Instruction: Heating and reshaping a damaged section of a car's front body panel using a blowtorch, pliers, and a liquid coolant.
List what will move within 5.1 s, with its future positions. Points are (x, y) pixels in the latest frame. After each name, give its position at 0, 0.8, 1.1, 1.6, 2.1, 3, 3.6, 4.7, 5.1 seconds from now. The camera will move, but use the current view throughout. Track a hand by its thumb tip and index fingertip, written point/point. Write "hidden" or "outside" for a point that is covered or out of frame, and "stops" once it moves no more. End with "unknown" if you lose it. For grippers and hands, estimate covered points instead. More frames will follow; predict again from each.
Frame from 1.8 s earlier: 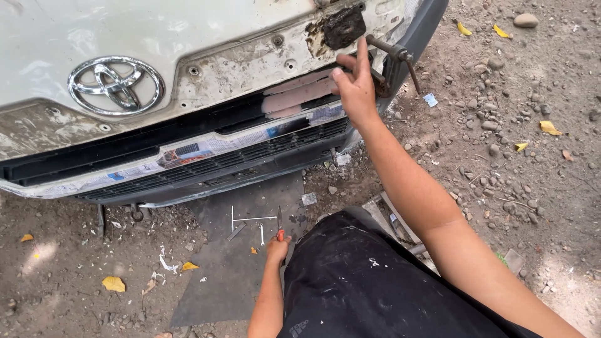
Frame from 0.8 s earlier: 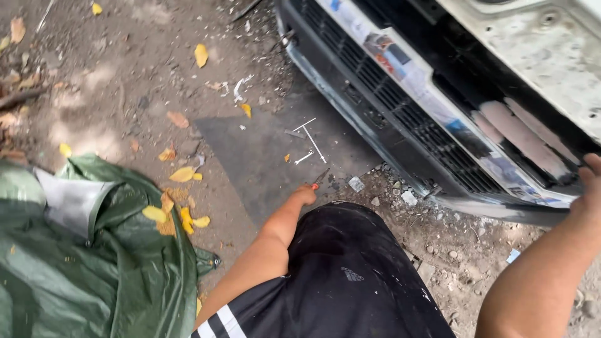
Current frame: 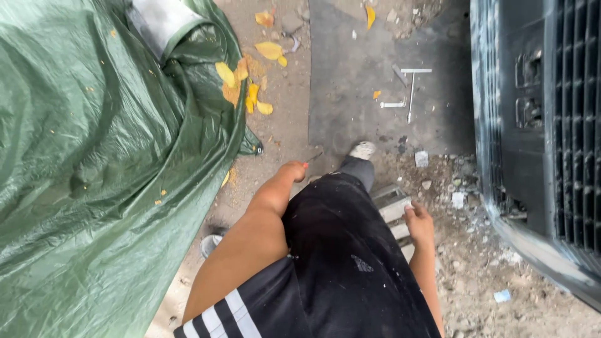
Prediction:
long metal pliers with red grip: (308, 162) (260, 84) (255, 71) (263, 56) (257, 51) (261, 4) outside outside (355, 8)
left hand: (306, 168)/(305, 164) (261, 93)/(264, 87) (258, 74)/(255, 81) (269, 60)/(255, 58) (260, 51)/(256, 54) outside/(263, 4) outside outside (343, 6)/(350, 25)
right hand: (407, 206)/(412, 200) (384, 72)/(387, 73) (378, 46)/(380, 50) outside outside unknown

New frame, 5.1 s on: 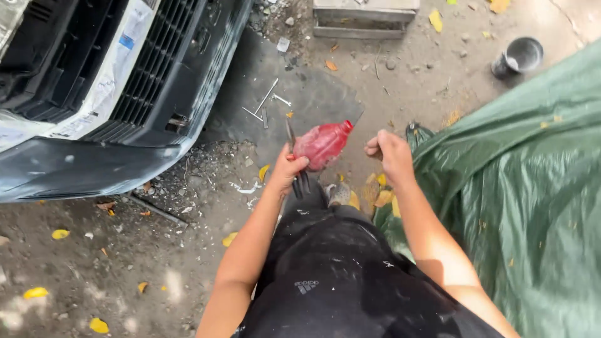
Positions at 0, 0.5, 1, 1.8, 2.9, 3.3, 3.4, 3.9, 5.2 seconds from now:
long metal pliers with red grip: (293, 157) outside outside outside outside outside outside outside outside
red plastic bottle: (321, 145) outside outside outside outside outside outside outside outside
left hand: (308, 162)/(305, 144) (313, 3)/outside outside outside outside outside outside outside outside
right hand: (382, 138)/(374, 140) outside outside outside outside outside outside outside outside

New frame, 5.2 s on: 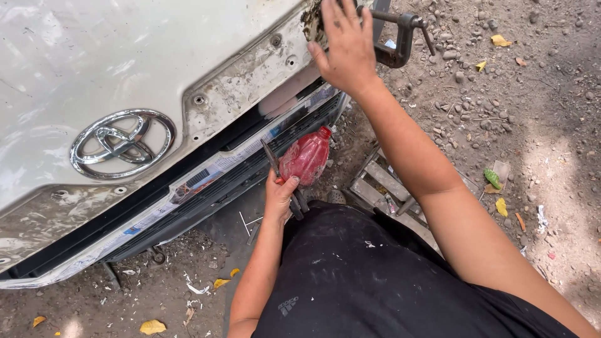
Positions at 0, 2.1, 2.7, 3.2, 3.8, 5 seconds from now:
long metal pliers with red grip: (278, 174) hidden (225, 172) (246, 175) (250, 178) (250, 179)
red plastic bottle: (306, 158) hidden (252, 148) (274, 158) stops
right hand: (309, 47)/(327, 0) (350, 139)/(346, 128) (296, 55)/(328, 13) (290, 57)/(319, 12) (284, 39)/outside (283, 42)/(282, 11)

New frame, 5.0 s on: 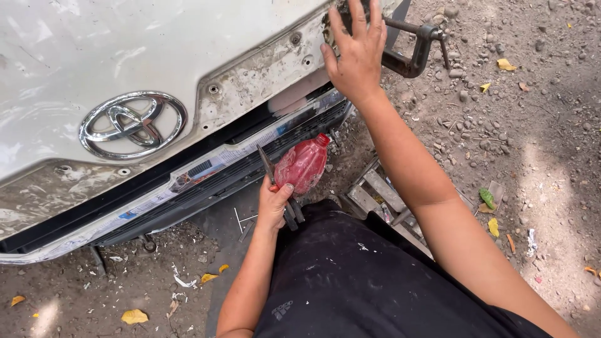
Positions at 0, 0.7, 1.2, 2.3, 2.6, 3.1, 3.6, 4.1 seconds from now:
long metal pliers with red grip: (273, 180) (265, 185) (270, 183) (276, 183) (276, 182) (288, 165) (324, 181) (272, 196)
red plastic bottle: (301, 164) (293, 167) (297, 165) (304, 167) (304, 166) (319, 152) (368, 190) (461, 289)
left hand: (292, 186)/(282, 166) (284, 189)/(274, 170) (289, 188)/(279, 169) (294, 186)/(286, 168) (295, 184)/(285, 164) (309, 173)/(298, 149) (334, 187)/(332, 176) (281, 200)/(280, 191)
right hand: (326, 47)/(331, 16) (317, 34)/(322, 32) (329, 36)/outside (329, 70)/(346, 31) (330, 68)/(343, 29) (350, 151)/(340, 128) (382, 185)/(386, 181) (446, 284)/(440, 289)

